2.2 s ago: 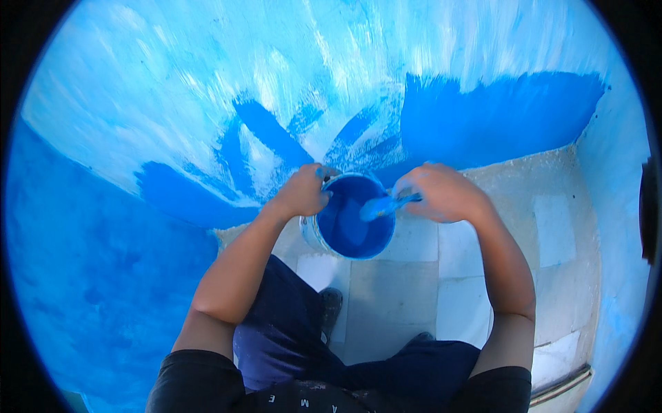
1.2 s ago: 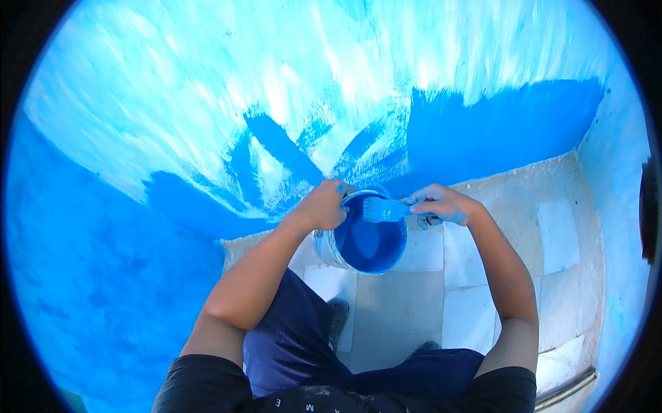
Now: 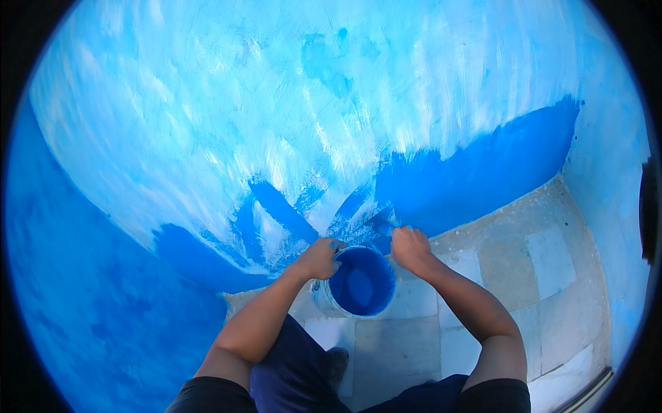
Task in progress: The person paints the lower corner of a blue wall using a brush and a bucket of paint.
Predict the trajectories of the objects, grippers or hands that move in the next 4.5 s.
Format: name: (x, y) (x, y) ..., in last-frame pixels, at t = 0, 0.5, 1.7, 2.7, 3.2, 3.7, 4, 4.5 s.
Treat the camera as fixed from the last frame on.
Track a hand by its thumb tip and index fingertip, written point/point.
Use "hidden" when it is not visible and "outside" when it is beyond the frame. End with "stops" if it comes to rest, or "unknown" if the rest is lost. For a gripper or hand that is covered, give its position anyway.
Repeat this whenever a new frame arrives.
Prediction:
bucket of blue paint: (358, 282) (355, 283) (344, 302) (336, 299) (343, 292) stops
paintbrush: (392, 226) (402, 229) (407, 250) (382, 263) (386, 263) (353, 293) (350, 294) (346, 295)
left hand: (338, 262)/(347, 247) (336, 265)/(342, 250) (333, 283)/(349, 269) (325, 280)/(338, 264) (330, 278)/(343, 260) (323, 276)/(342, 263) (324, 277)/(343, 262) (328, 277)/(346, 260)
right hand: (399, 236)/(400, 228) (407, 240)/(408, 236) (412, 258)/(412, 248) (389, 264)/(390, 262) (390, 267)/(390, 264) (365, 296)/(367, 294) (345, 295)/(344, 297) (350, 297)/(350, 295)

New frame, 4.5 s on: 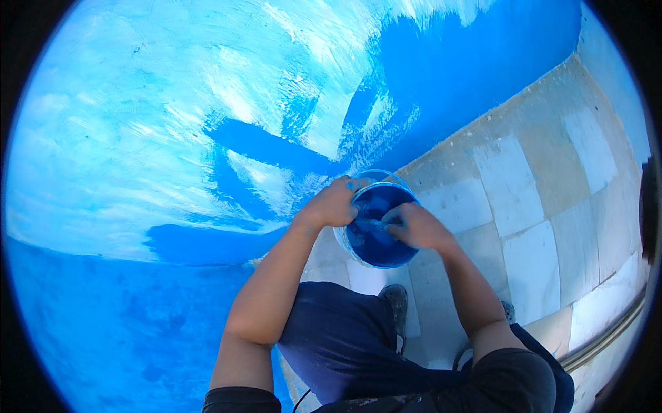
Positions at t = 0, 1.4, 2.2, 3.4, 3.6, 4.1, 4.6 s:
paintbrush: (385, 225) (400, 207) (442, 141) (420, 164) (423, 153) (419, 160) (416, 171)
right hand: (390, 228)/(389, 224) (415, 212)/(411, 206) (438, 163)/(438, 155) (421, 169)/(421, 167) (427, 159)/(426, 156) (430, 165)/(428, 161) (424, 166)/(424, 162)

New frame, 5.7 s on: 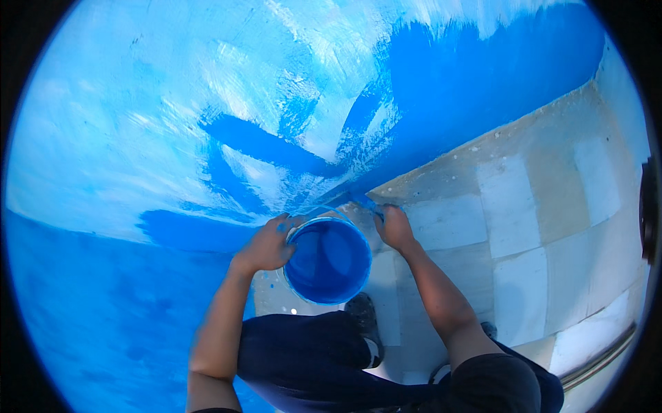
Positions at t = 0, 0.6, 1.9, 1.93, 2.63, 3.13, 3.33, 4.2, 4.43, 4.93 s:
bucket of blue paint: (328, 260) (348, 243) (334, 249) (332, 250) (333, 264) (332, 257) (336, 254) (333, 242) (337, 239) (331, 245)
paintbrush: (369, 205) (385, 193) (345, 244) (347, 239) (347, 254) (350, 254) (350, 251) (346, 214) (365, 215) (349, 217)
left hand: (296, 247)/(305, 219) (324, 231)/(336, 205) (309, 239)/(313, 215) (309, 239)/(313, 215) (305, 254)/(312, 233) (306, 249)/(308, 230) (309, 244)/(310, 226) (304, 236)/(303, 221) (306, 234)/(306, 220) (301, 245)/(299, 230)
right hand: (384, 207)/(384, 204) (397, 202)/(395, 199) (360, 232)/(358, 228) (361, 231)/(360, 227) (353, 243)/(352, 242) (355, 245)/(354, 244) (356, 242)/(356, 240) (354, 211)/(356, 210) (368, 215)/(370, 214) (351, 221)/(363, 216)

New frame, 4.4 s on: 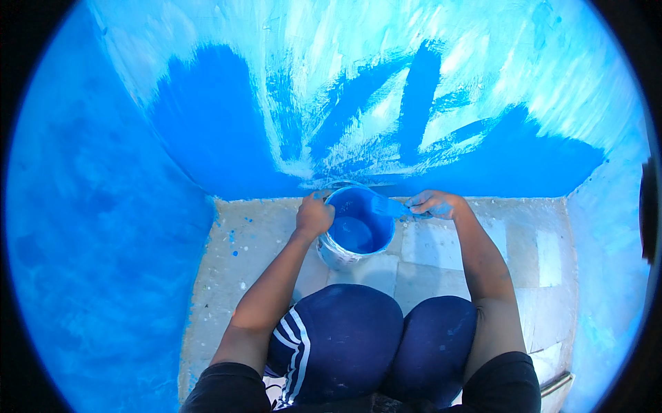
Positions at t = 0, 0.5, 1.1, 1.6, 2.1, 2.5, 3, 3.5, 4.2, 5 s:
bucket of blue paint: (357, 225) (349, 228) (320, 227) (328, 227) (335, 226) (337, 227) (333, 228) (307, 220) (239, 234) (251, 223)
paintbrush: (403, 211) (386, 207) (376, 207) (400, 195) (407, 202) (403, 209) (384, 213) (414, 207) (355, 208) (366, 207)
left hand: (328, 206)/(330, 193) (316, 215)/(319, 199) (284, 218)/(291, 207) (295, 216)/(301, 202) (302, 208)/(311, 196) (310, 208)/(326, 191) (303, 216)/(320, 196) (274, 203)/(287, 185) (203, 217)/(217, 194) (218, 201)/(239, 183)
right hand: (410, 211)/(405, 212) (393, 210)/(394, 213) (382, 218)/(379, 208) (409, 203)/(410, 201) (419, 211)/(416, 207) (409, 219)/(404, 216) (379, 224)/(378, 225) (408, 216)/(405, 217) (350, 212)/(350, 213) (363, 210)/(363, 212)

